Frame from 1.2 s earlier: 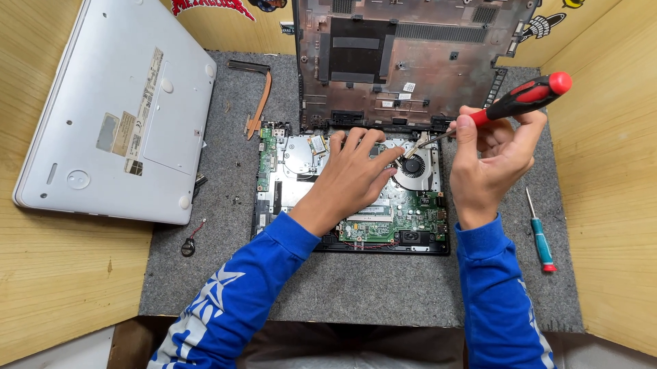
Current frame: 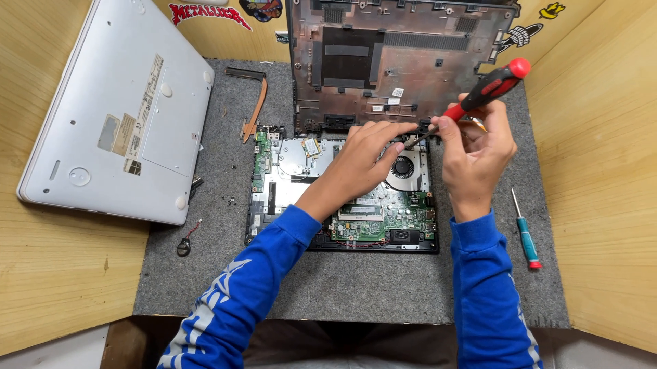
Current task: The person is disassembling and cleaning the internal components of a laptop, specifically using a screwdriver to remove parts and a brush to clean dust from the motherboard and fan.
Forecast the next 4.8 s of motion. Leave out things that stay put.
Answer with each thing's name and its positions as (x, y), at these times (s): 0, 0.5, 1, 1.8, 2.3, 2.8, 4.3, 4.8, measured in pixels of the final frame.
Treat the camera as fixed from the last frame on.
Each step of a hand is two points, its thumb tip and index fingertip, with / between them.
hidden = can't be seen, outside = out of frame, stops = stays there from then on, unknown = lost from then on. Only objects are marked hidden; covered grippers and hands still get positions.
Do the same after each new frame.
red and black screwdriver: (468, 104) (455, 102) (452, 98) (472, 112) (458, 102) (463, 91) (482, 101) (475, 102)
left hand: (404, 147)/(416, 128) (421, 140)/(428, 134) (424, 138)/(421, 135) (427, 147)/(421, 142) (428, 146)/(419, 143) (422, 132)/(429, 124) (402, 136)/(425, 138) (405, 137)/(426, 134)
right hand: (445, 113)/(462, 99) (430, 113)/(445, 89) (432, 112)/(438, 88) (431, 104)/(455, 91) (421, 109)/(441, 102) (439, 106)/(446, 86) (467, 110)/(472, 86) (459, 113)/(464, 89)

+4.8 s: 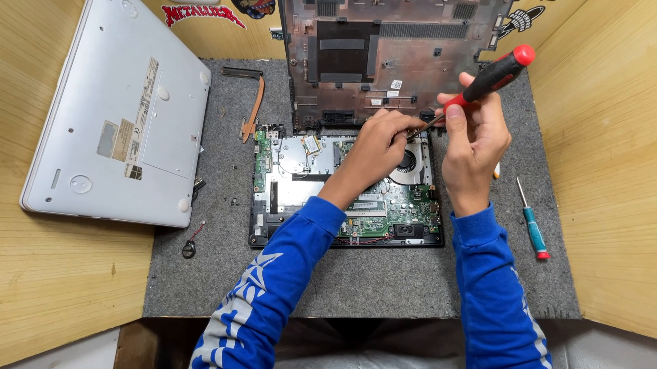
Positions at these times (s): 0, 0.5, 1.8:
red and black screwdriver: (472, 92) (474, 93) (458, 98)
left hand: (403, 131)/(425, 127) (403, 131)/(424, 118) (419, 136)/(426, 131)
right hand: (456, 104)/(461, 79) (457, 105)/(463, 79) (440, 109)/(449, 86)

